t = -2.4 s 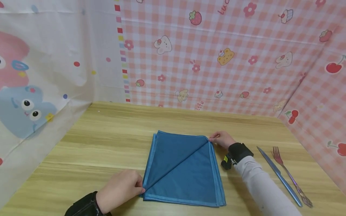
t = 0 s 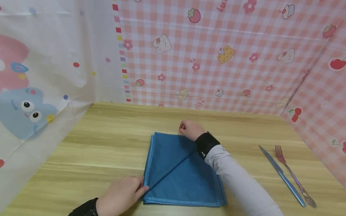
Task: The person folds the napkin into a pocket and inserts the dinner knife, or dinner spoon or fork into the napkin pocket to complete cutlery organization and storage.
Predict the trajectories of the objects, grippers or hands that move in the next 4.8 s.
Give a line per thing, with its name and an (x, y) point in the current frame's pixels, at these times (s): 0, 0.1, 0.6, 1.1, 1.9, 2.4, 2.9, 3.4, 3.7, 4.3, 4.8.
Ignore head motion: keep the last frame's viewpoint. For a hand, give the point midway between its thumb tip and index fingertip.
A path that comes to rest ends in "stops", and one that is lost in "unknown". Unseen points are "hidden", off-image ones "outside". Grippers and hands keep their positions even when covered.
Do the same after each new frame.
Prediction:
blue cloth napkin: (183, 169) (183, 169) (183, 169) (189, 166) (189, 169) (188, 170) (188, 170) (189, 167) stops
left hand: (145, 189) (145, 189) (145, 191) (151, 181) (152, 183) (150, 185) (150, 183) (148, 182) (149, 183) (161, 133) (165, 132)
right hand: (179, 130) (187, 130) (198, 136) (206, 138) (162, 144) (162, 144) (160, 144) (199, 138) (209, 139) (148, 185) (144, 182)

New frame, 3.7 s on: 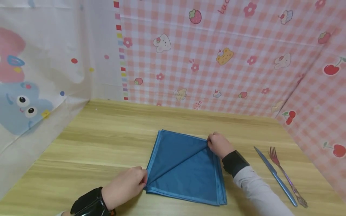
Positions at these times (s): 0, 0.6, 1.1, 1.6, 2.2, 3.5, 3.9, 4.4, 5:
blue cloth napkin: (186, 167) (187, 165) (186, 166) (186, 166) (186, 167) (188, 164) (187, 156) (168, 142) (139, 152)
left hand: (146, 182) (159, 133) (162, 131) (158, 131) (159, 130) (163, 128) (164, 121) (154, 104) (162, 90)
right hand: (206, 140) (145, 184) (141, 181) (141, 180) (142, 183) (151, 176) (158, 171) (152, 160) (161, 154)

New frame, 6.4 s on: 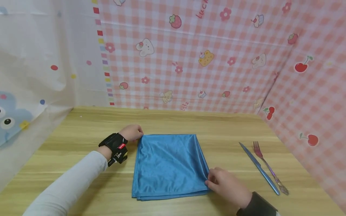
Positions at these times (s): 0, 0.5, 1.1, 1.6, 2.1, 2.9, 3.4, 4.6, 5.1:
right hand: (204, 180) (207, 176) (201, 160) (201, 177) (197, 164) (198, 178) (198, 177) (199, 180) (200, 180)

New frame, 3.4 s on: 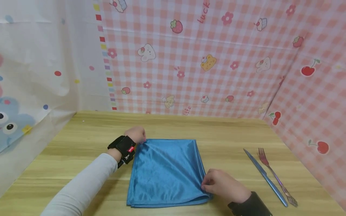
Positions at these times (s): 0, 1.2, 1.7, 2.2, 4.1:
left hand: (145, 140) (143, 139) (143, 140) (167, 136) unknown

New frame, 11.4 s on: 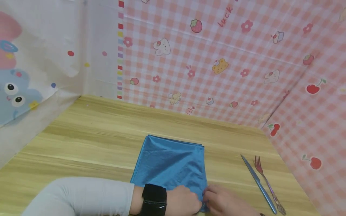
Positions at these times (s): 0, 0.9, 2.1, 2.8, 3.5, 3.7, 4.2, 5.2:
left hand: (191, 208) (197, 177) (165, 131) (160, 132) (152, 141) (152, 141) (153, 142) (158, 196)
right hand: (202, 200) (201, 178) (167, 130) (190, 146) (198, 160) (196, 153) (195, 156) (173, 203)

